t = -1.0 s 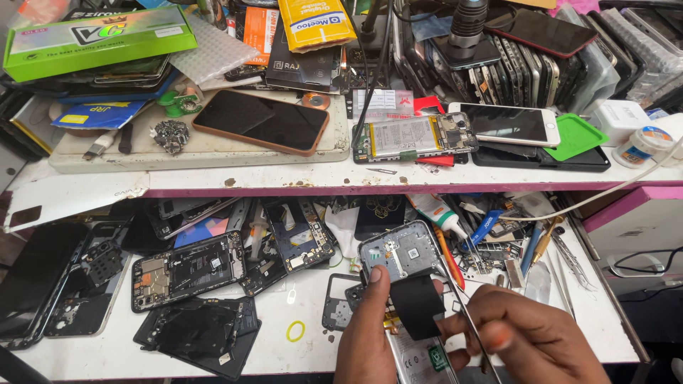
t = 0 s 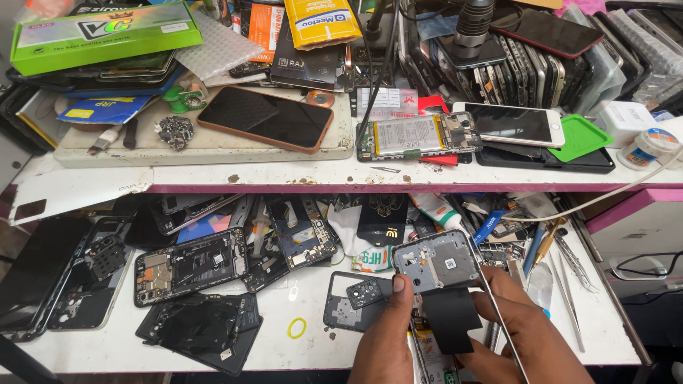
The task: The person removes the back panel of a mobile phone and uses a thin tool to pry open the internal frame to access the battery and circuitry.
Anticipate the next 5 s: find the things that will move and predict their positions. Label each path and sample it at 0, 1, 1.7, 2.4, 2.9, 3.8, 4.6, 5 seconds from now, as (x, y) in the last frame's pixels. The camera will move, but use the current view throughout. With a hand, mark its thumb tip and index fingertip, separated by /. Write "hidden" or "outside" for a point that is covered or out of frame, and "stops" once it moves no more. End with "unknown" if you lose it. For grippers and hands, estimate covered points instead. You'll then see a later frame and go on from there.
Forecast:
opened phone body with exposed battery: (435, 354) (427, 354) (428, 353) (437, 358) (426, 351) (412, 344) stops
grey phone inner frame with black flap: (454, 325) (446, 325) (447, 323) (471, 341) (456, 324) stops
left hand: (393, 275)/(405, 282) (386, 279)/(405, 285) (388, 278)/(426, 269) (421, 315)/(426, 287) (413, 300)/(417, 265) (393, 274)/(427, 271) (392, 270)/(420, 269) (389, 271)/(419, 268)
right hand: (464, 351)/(450, 307) (448, 344)/(438, 317) (464, 346)/(459, 312) (469, 354)/(457, 294) (464, 347)/(456, 302) (434, 355)/(426, 314) (439, 350)/(439, 308) (443, 341)/(443, 305)

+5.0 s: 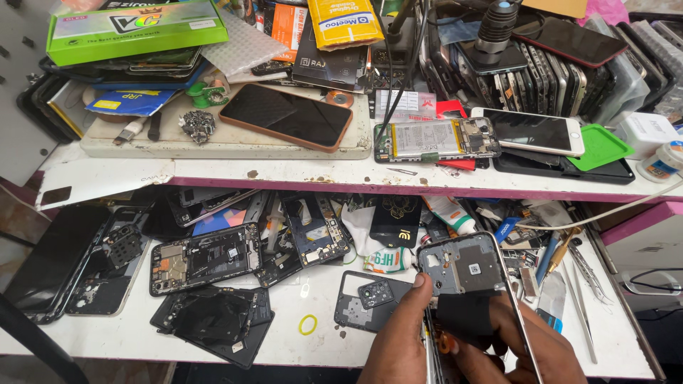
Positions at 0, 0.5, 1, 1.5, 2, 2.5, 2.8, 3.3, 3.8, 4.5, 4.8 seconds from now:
opened phone body with exposed battery: (430, 346) (431, 346) (431, 345) (433, 346) (434, 344) (431, 340) (423, 335) (411, 325) (298, 301) (291, 294) (292, 292)
grey phone inner frame with black flap: (473, 323) (472, 323) (475, 330) (478, 328) (490, 331) (496, 320) (503, 299) (499, 270) (435, 311) (399, 303) (400, 305)
left hand: (412, 270)/(440, 270) (412, 269)/(434, 269) (414, 276)/(444, 274) (413, 274)/(444, 279) (412, 273)/(446, 280) (434, 305)/(421, 250) (432, 309)/(400, 240) (421, 292)/(385, 227) (287, 257)/(270, 232) (280, 252)/(260, 214) (282, 250)/(264, 214)
right hand: (460, 344)/(462, 308) (452, 351)/(448, 320) (451, 344)/(451, 314) (446, 335)/(450, 313) (463, 336)/(459, 317) (472, 341)/(467, 300) (479, 323)/(476, 285) (494, 303)/(484, 282) (447, 336)/(430, 329) (410, 344)/(397, 339) (409, 347)/(400, 344)

